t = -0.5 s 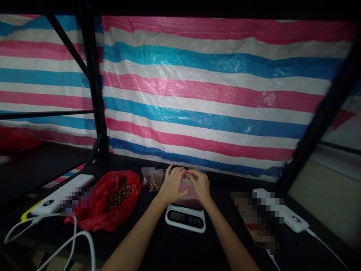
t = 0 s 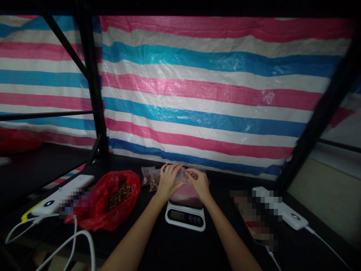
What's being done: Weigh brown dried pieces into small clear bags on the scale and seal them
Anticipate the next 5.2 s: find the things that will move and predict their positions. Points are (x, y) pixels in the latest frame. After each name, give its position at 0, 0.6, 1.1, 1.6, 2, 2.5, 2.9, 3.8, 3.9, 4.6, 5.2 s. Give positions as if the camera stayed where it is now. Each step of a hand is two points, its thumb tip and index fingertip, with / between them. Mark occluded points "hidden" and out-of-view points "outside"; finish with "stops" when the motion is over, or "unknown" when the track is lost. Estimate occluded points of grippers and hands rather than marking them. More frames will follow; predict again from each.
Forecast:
small clear zip bag: (182, 175) (182, 175) (181, 178) (181, 180) (181, 181) (181, 181) (181, 181) (187, 186) stops
small clear plastic pouch: hidden hidden hidden hidden hidden hidden hidden (205, 183) (205, 183) (206, 182) (209, 174)
left hand: (187, 182)/(183, 165) (185, 180)/(183, 168) (186, 181)/(185, 170) (184, 180)/(185, 170) (184, 181)/(185, 171) (183, 180)/(184, 172) (183, 181)/(184, 172) (190, 186)/(189, 169) (191, 187)/(189, 169) (181, 172)/(182, 168) (191, 192)/(189, 176)
right hand: (186, 173)/(184, 171) (187, 172)/(186, 172) (182, 174)/(180, 174) (181, 176)/(179, 174) (180, 177)/(179, 179) (181, 177)/(179, 178) (181, 176)/(179, 177) (206, 172)/(204, 169) (205, 174)/(204, 169) (206, 187)/(203, 177) (205, 178)/(205, 171)

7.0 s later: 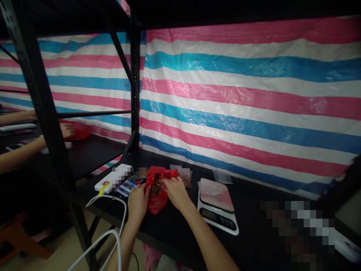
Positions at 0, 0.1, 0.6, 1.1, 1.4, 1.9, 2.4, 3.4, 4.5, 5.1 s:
small clear plastic pouch: hidden hidden (163, 189) (162, 188) (161, 188) (167, 185) (174, 180) (174, 181) (178, 180) (177, 179)
left hand: (148, 186)/(148, 185) (149, 186)/(147, 184) (149, 184)/(149, 183) (149, 181)/(151, 180) (150, 182)/(152, 181) (152, 183)/(153, 180) (143, 173)/(150, 167) (140, 170)/(146, 164) (144, 171)/(149, 165) (147, 172)/(151, 168)
right hand: (166, 187)/(162, 182) (165, 188)/(161, 183) (161, 195)/(162, 186) (159, 194)/(158, 185) (158, 195)/(159, 185) (163, 189)/(164, 182) (174, 182)/(176, 178) (172, 182)/(175, 178) (176, 180)/(180, 178) (176, 181)/(179, 178)

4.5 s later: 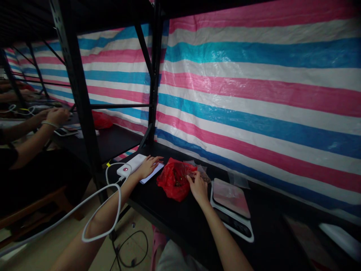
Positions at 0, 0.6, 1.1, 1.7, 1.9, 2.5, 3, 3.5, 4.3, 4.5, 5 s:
small clear zip bag: (227, 190) (227, 190) (227, 190) (229, 191) (229, 190) (231, 183) (229, 179) (233, 181) (228, 190) stops
small clear plastic pouch: (191, 175) (190, 175) (190, 173) (255, 182) (259, 182) (249, 182) (245, 184) (245, 184) (252, 181) (238, 182) (183, 175)
left hand: (159, 163)/(164, 158) (161, 164)/(165, 161) (159, 158)/(160, 158) (233, 194)/(234, 178) (241, 203)/(241, 182) (239, 192)/(238, 175) (239, 192)/(239, 173) (241, 193)/(241, 174) (229, 182)/(231, 178) (185, 185)/(189, 180) (143, 190)/(145, 181)
right hand: (189, 176)/(193, 174) (189, 177)/(192, 174) (187, 175)/(190, 170) (251, 182)/(253, 174) (257, 185)/(258, 178) (250, 186)/(251, 173) (242, 188)/(243, 179) (244, 187)/(246, 176) (250, 185)/(259, 181) (236, 185)/(244, 174) (183, 178)/(184, 170)

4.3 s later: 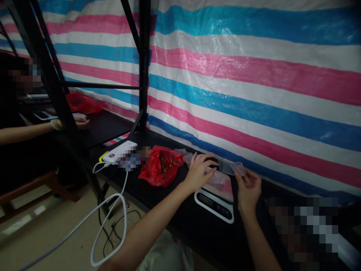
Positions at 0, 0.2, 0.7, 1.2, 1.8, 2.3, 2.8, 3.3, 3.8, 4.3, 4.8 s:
small clear plastic pouch: (239, 169) (225, 170) (170, 162) (171, 161) (170, 165) (170, 169) (173, 170) (173, 167) (178, 161) (191, 158) (188, 156)
red plastic bag of brown dried pieces: (161, 166) (161, 166) (161, 166) (161, 166) (161, 166) (165, 166) (168, 163) (168, 160) (164, 161) stops
left hand: (215, 170)/(218, 166) (170, 172)/(175, 167) (128, 176)/(131, 168) (128, 172)/(131, 161) (149, 190)/(146, 173) (163, 174)/(153, 161) (164, 169)/(158, 157) (164, 163)/(160, 152) (162, 173)/(165, 162) (181, 181)/(189, 176) (176, 182)/(184, 182)
right hand: (236, 173)/(245, 169) (222, 172)/(231, 163) (170, 166)/(171, 158) (172, 166)/(172, 158) (173, 170)/(170, 160) (175, 172)/(168, 163) (178, 174)/(171, 166) (171, 171)/(171, 162) (175, 164)/(178, 156) (190, 157)/(194, 151) (187, 158)/(191, 152)

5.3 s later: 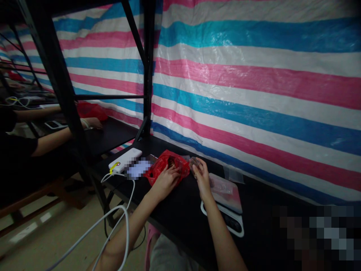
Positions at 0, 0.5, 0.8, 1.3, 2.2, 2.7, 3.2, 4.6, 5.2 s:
small clear plastic pouch: (194, 164) (192, 163) (194, 163) (195, 164) (262, 181) (249, 180) (249, 180) (244, 181) (243, 181)
left hand: (178, 177)/(182, 175) (140, 163)/(145, 155) (141, 165)/(145, 159) (140, 162)/(142, 154) (228, 179)/(232, 182) (229, 185)/(231, 187) (148, 155)/(151, 150) (146, 152)/(147, 152) (143, 155)/(143, 155)
right hand: (194, 165)/(197, 159) (191, 166)/(194, 159) (194, 165)/(196, 159) (195, 165)/(197, 158) (257, 180)/(264, 173) (247, 181)/(250, 174) (247, 181)/(250, 174) (243, 182)/(245, 174) (241, 182)/(243, 174)

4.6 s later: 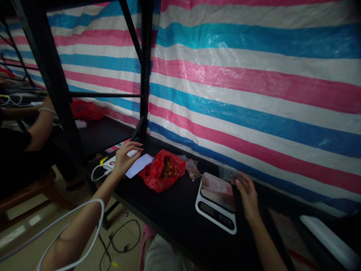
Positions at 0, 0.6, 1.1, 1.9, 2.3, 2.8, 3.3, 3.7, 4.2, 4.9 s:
small clear zip bag: (215, 185) (215, 185) (214, 183) (212, 168) (219, 179) (217, 178) (216, 180) (211, 170) (224, 187) (216, 189)
left hand: (141, 151)/(142, 151) (138, 155)/(138, 155) (214, 197)/(214, 172) (222, 174)/(221, 166) (226, 185)/(228, 177) (226, 185)/(227, 178) (225, 185)/(226, 178) (219, 178)/(217, 168) (230, 194)/(232, 177) (181, 180)/(183, 182)
right hand: (237, 181)/(239, 173) (235, 181)/(237, 173) (236, 180)/(238, 173) (238, 181)/(241, 171) (236, 183)/(241, 173) (238, 182)/(238, 169) (236, 183)/(237, 173) (243, 180)/(243, 171) (242, 180)/(245, 178) (228, 186)/(234, 177)

